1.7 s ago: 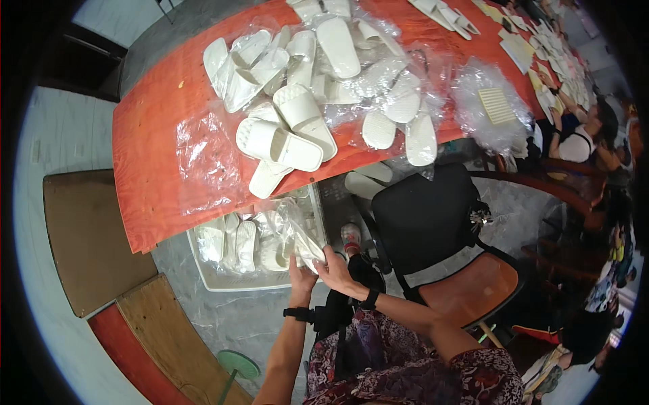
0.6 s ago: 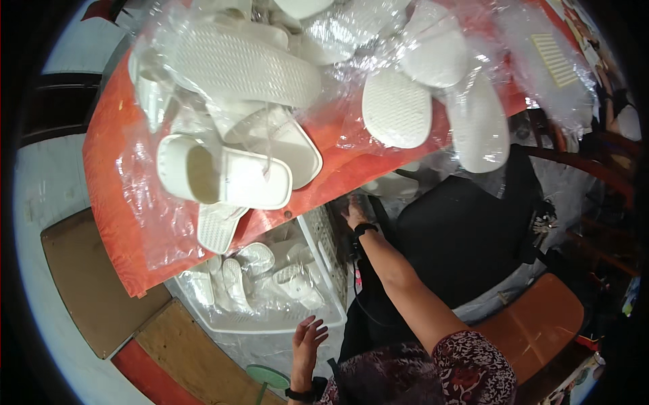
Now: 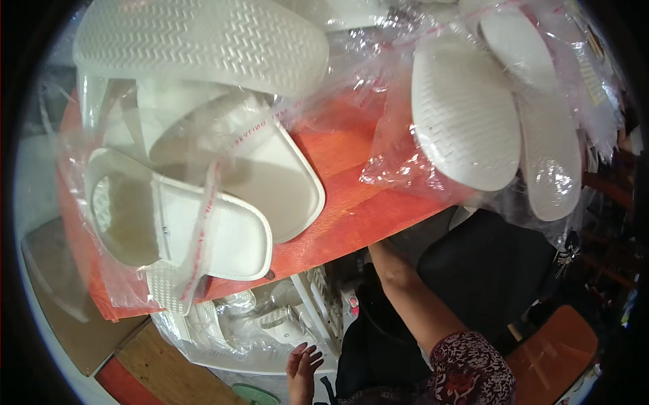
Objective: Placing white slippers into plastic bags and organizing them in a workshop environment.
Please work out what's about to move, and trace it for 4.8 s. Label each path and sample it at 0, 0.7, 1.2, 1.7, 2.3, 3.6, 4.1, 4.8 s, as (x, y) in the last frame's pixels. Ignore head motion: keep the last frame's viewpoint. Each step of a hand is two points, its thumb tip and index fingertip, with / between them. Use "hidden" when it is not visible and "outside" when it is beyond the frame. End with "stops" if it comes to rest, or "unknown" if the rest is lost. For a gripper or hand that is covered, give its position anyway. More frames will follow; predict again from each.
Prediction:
pair of white slippers in a clear bag: (389, 253) (353, 289) (397, 224) outside outside stops
right hand: (357, 207)/(364, 201) (364, 286)/(364, 292) (393, 243)/(391, 247) outside (566, 278)/(541, 249) (559, 360)/(554, 357) (560, 360)/(556, 355) (562, 279)/(560, 274)

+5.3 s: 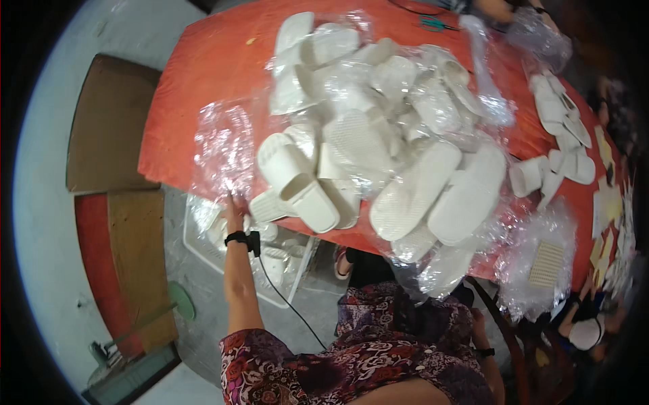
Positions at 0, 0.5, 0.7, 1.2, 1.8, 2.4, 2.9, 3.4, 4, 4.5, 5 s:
clear plastic bag: (223, 150) (195, 170) (186, 181) (174, 186) (376, 134) (435, 219) (497, 281) (477, 283) (506, 269) (511, 266) (524, 268)
left hand: (241, 208)/(225, 195) (186, 221)/(187, 216) (172, 215)/(171, 206) (165, 247)/(156, 217) (417, 259)/(422, 238) (466, 292)/(472, 279) (526, 337)/(542, 305) (499, 246)/(493, 244) (494, 255)/(487, 255) (499, 238)/(492, 241) (517, 251)/(518, 245)
right hand: (467, 312)/(467, 311) (464, 299)/(467, 294) (453, 283)/(464, 271) (435, 237)/(449, 222) (428, 211)/(442, 198) (471, 261)/(504, 247) (526, 317)/(522, 310) (534, 295)/(530, 293) (548, 283)/(544, 283) (553, 285)/(548, 286) (549, 291)/(546, 290)

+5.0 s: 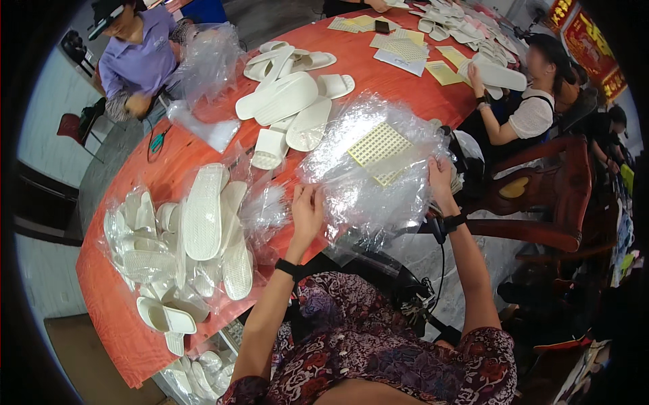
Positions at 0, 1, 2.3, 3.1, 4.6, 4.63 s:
stack of clear plastic bags: (375, 164) (375, 164) (375, 164) (375, 164) (370, 150) (366, 148)
yellow sticker sheet: (384, 154) (379, 155) (400, 176) (368, 158) (333, 163) (325, 165)
left hand: (321, 192)/(318, 186) (353, 191)/(337, 164) (354, 178)/(336, 147) (347, 193)/(343, 170) (318, 183)/(314, 178) (313, 186)/(309, 180)
right hand: (431, 158)/(429, 161) (412, 146)/(414, 147) (442, 152)/(436, 149) (404, 180)/(426, 167) (408, 158)/(412, 142) (411, 158)/(414, 144)

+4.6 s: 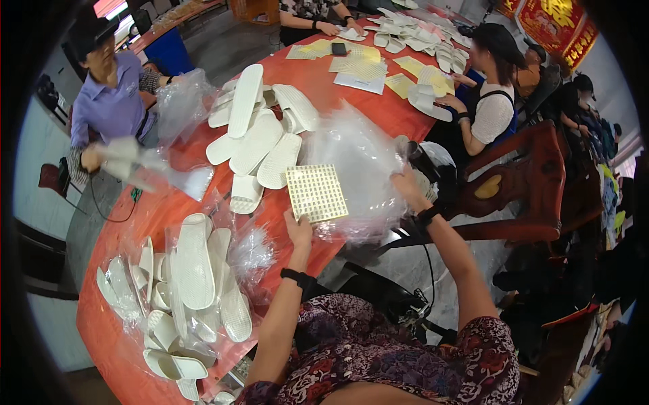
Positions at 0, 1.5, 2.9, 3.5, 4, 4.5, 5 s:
stack of clear plastic bags: (355, 172) (399, 113) (404, 114) (421, 96) stops
yellow sticker sheet: (316, 193) (319, 213) (324, 210) (320, 211) (326, 208) (328, 195) (328, 195)
left hand: (307, 215)/(302, 209) (304, 237)/(300, 228) (306, 235)/(301, 226) (306, 234)/(299, 225) (311, 263)/(297, 250) (230, 348)/(224, 342) (199, 327)/(178, 317)
right hand: (400, 177)/(401, 163) (427, 126)/(428, 127) (428, 120)/(425, 117) (454, 117)/(470, 119) (323, 235)/(326, 210) (296, 230)/(292, 218) (224, 285)/(203, 264)

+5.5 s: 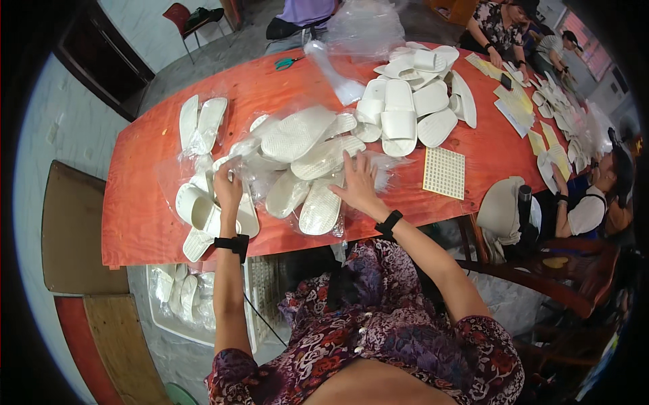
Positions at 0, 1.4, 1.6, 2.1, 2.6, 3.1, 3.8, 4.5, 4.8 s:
clear plastic bag: (279, 142) (231, 126) (312, 174) (385, 216) (375, 220) (381, 217) (402, 213) (439, 218) (436, 199)
left hand: (235, 172)/(236, 158) (162, 166)/(163, 138) (243, 196)/(262, 167) (329, 145)/(329, 135) (372, 150)/(368, 147) (368, 142)/(365, 140) (379, 156)/(373, 151) (417, 186)/(419, 166) (413, 229)/(418, 203)
right hand: (334, 185)/(345, 152) (331, 163)/(342, 125) (336, 181)/(347, 130) (430, 174)/(431, 175) (404, 188)/(406, 187) (424, 217)/(426, 219) (441, 164)/(440, 167) (476, 181)/(476, 184) (465, 171)/(463, 177)

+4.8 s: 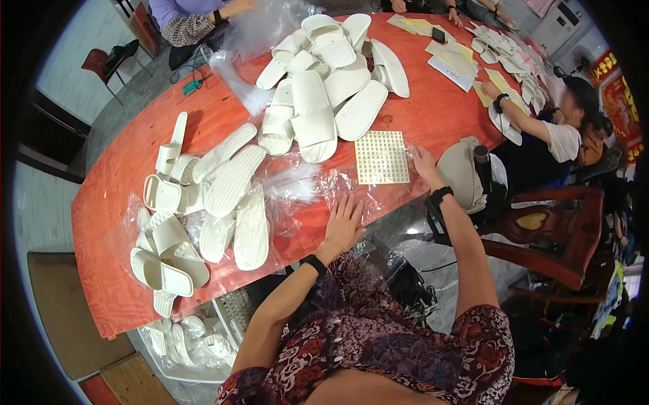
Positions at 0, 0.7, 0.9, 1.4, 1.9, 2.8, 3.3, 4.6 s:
yellow sticker sheet: (381, 158) (415, 139) (452, 119) (399, 181) (393, 170) (386, 142) (383, 148) (383, 148)
clear plastic bag: (375, 197) (384, 197) (392, 190) (392, 190) (392, 190) (382, 171) (380, 177) (380, 177)
clear plastic bag: (246, 225) (246, 225) (246, 225) (246, 225) (246, 225) (246, 225) (246, 225) (187, 144)
left hand: (364, 228)/(362, 200) (371, 227)/(368, 199) (372, 215)/(368, 189) (375, 207)/(371, 180) (369, 201)/(365, 172) (344, 215)/(344, 194) (218, 238)/(197, 223) (139, 171)/(139, 171)
right hand: (411, 148)/(411, 154) (437, 125)/(442, 127) (474, 115)/(482, 109) (401, 178)/(413, 163) (372, 170)/(380, 146) (365, 134)/(373, 121) (326, 163)/(328, 151) (221, 78)/(218, 74)

